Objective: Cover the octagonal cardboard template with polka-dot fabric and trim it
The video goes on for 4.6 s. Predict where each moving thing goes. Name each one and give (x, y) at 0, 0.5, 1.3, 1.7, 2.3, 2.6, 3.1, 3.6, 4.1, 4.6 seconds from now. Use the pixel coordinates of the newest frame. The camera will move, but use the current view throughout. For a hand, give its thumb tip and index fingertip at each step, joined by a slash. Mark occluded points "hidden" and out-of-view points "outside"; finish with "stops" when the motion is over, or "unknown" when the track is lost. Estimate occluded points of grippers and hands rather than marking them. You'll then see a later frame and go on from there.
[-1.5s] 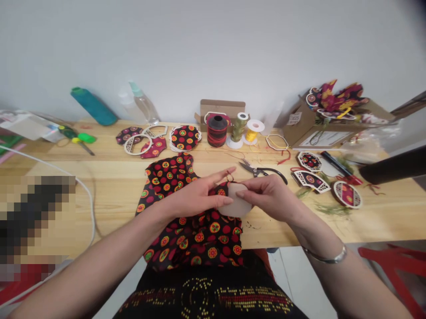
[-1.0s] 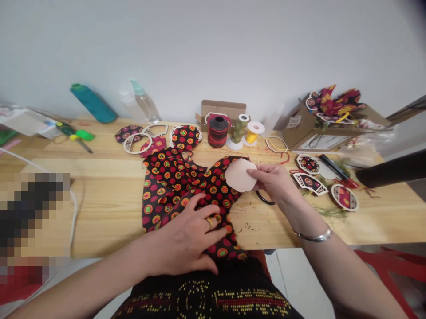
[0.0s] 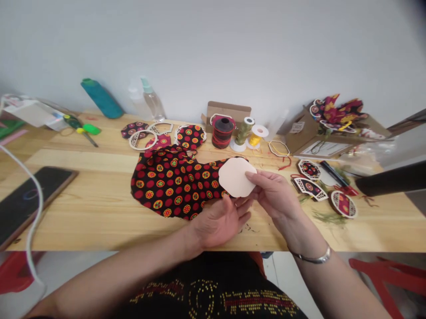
octagonal cardboard template: (238, 177) (237, 184) (235, 188) (232, 192) (233, 189) (230, 191) (228, 193) (232, 200) (231, 204) (227, 206)
black polka-dot fabric: (178, 183) (177, 183) (179, 183) (179, 184) (179, 182) (179, 181) (179, 182) (183, 181) (187, 180) (188, 182)
left hand: (229, 194)/(250, 190) (214, 177)/(234, 172) (212, 181)/(217, 179) (217, 179)/(228, 181) (220, 181)/(227, 175) (229, 192)/(226, 179) (226, 193)/(227, 183) (231, 199)/(231, 197) (229, 202)/(231, 202) (227, 204)/(226, 204)
right hand: (245, 174)/(244, 177) (243, 181)/(243, 182) (243, 183)/(242, 185) (241, 187)/(238, 188) (242, 186)/(238, 187) (240, 187)/(235, 189) (238, 190)/(232, 191) (258, 170)/(242, 176) (238, 191)/(242, 200) (241, 186)/(240, 194)

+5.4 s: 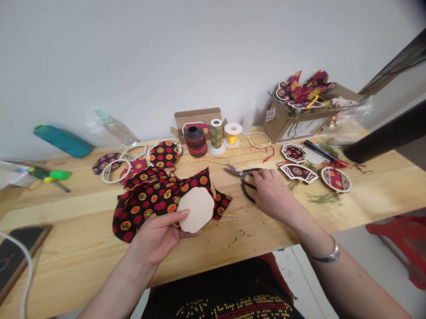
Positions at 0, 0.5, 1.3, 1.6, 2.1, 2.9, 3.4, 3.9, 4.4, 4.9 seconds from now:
octagonal cardboard template: (196, 209) (197, 208) (204, 220) (204, 219) (201, 215) (202, 216) (202, 216) (203, 217) (207, 222) (206, 222)
black scissors: (248, 179) (270, 208) (251, 229) (249, 230) (248, 231) (245, 231) (245, 234) (248, 235) stops
left hand: (190, 213)/(195, 199) (191, 212)/(196, 197) (201, 220)/(202, 220) (200, 218)/(202, 215) (197, 215)/(199, 212) (198, 217)/(200, 216) (198, 216)/(201, 215) (198, 217)/(201, 211) (200, 222)/(203, 220) (197, 220)/(201, 221)
right hand: (263, 189)/(254, 178) (260, 212)/(249, 211) (250, 219)/(241, 245) (251, 223)/(238, 246) (250, 224)/(236, 249) (247, 224)/(236, 248) (245, 229)/(237, 249) (247, 232)/(243, 251) (248, 233)/(241, 252) (246, 238)/(253, 251)

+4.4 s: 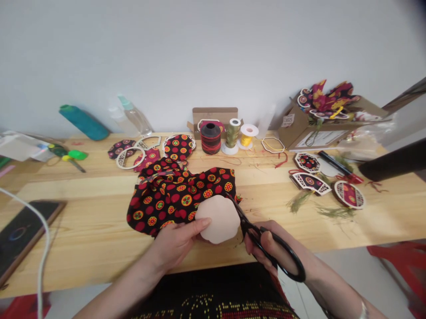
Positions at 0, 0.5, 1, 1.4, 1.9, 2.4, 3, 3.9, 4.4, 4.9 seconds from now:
octagonal cardboard template: (218, 219) (216, 219) (216, 223) (215, 225) (216, 227) (216, 228) (217, 226) (220, 227) (221, 230) (222, 232)
black polka-dot fabric: (176, 197) (177, 195) (180, 194) (182, 195) stops
black scissors: (263, 240) (265, 239) (269, 237) (274, 236) (278, 235) (279, 236) (276, 241) (274, 242) (274, 243) (274, 239)
left hand: (212, 217)/(213, 217) (209, 216)/(211, 217) (206, 221)/(208, 218) (206, 221)/(207, 218) (205, 224)/(207, 220) (205, 225)/(206, 220) (207, 221)/(209, 218) (206, 225)/(209, 224) (212, 228)/(213, 227) (213, 230)/(213, 231)
right hand: (263, 235)/(250, 253) (261, 239)/(262, 255) (270, 237)/(265, 255) (269, 249)/(275, 256) (276, 250)/(280, 255) (268, 256)/(279, 258) (281, 248)/(273, 258) (277, 248)/(271, 260) (270, 251)/(277, 255) (262, 255)/(281, 255)

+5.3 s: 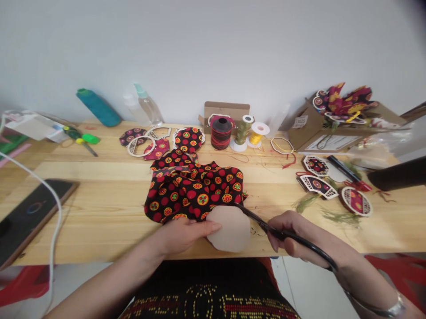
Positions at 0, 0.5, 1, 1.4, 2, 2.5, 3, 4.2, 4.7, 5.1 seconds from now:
octagonal cardboard template: (228, 229) (229, 232) (229, 235) (230, 236) (230, 239) (231, 239) (231, 240) (231, 244) stops
black polka-dot fabric: (192, 188) (194, 188) (195, 189) (195, 190) (196, 191) (196, 190) (198, 190) stops
left hand: (221, 224)/(221, 224) (222, 227)/(224, 222) (221, 229)/(225, 224) (221, 231)/(221, 232) (222, 234)/(220, 235) (222, 235)/(221, 237) (223, 235)/(221, 238) (222, 239)/(221, 242) (226, 238)/(220, 245) (226, 241)/(214, 253)
right hand: (288, 246)/(288, 250) (278, 257)/(291, 250) (280, 258)/(296, 254) (283, 260)/(296, 248) (275, 255)/(289, 247) (279, 256)/(292, 243) (274, 256)/(289, 251) (270, 254)/(284, 247) (276, 263)/(289, 243) (284, 260)/(276, 237)

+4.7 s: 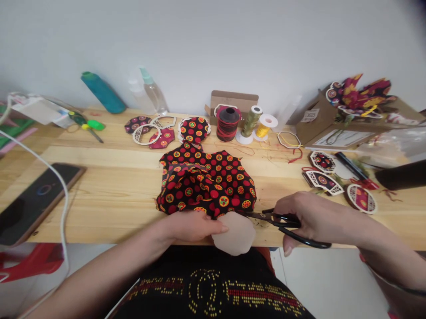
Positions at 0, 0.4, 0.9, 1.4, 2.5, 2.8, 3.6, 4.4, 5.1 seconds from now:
octagonal cardboard template: (234, 233) (233, 235) (224, 220) (228, 220) (240, 210) (253, 179) (239, 194) stops
black polka-dot fabric: (203, 181) (205, 182) (202, 177) (203, 176) (207, 171) (236, 123) (236, 143) stops
black scissors: (281, 223) (280, 223) (279, 171) stops
left hand: (230, 226)/(223, 234) (229, 229)/(217, 241) (221, 215)/(206, 227) (223, 215)/(217, 221) (225, 169)/(229, 174) (236, 94)/(249, 100) (220, 166)/(238, 175) (219, 173)/(233, 172) (242, 195)/(240, 178)
right hand: (279, 252)/(292, 234) (287, 249)/(279, 228) (276, 178)/(285, 173) (232, 212)/(234, 211) (242, 194)/(243, 197) (263, 163)/(262, 165) (247, 182)/(246, 184) stops

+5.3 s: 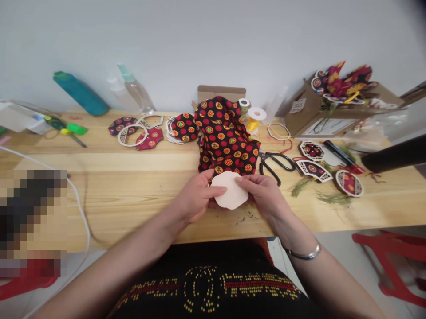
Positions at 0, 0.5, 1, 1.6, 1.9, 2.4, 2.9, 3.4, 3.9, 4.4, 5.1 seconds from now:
octagonal cardboard template: (230, 190) (228, 186) (229, 186) (228, 185) (226, 184) (226, 185) (226, 184) (228, 188) (229, 186) (227, 188) (221, 195)
left hand: (232, 189)/(229, 177) (227, 185)/(229, 175) (226, 184)/(230, 176) (223, 184)/(227, 175) (221, 183)/(225, 175) (227, 184)/(229, 175) (227, 184)/(229, 178) (230, 186)/(229, 178) (223, 182)/(230, 182) (213, 174)/(225, 174) (229, 195)/(231, 184)
right hand: (235, 177)/(235, 183) (239, 183)/(240, 188) (239, 183)/(240, 187) (243, 177)/(245, 190) (241, 180)/(244, 194) (239, 187)/(249, 198) (240, 181)/(248, 195) (236, 183)/(239, 191) (235, 186)/(241, 193) (236, 187)/(240, 195) (230, 191)/(232, 201)

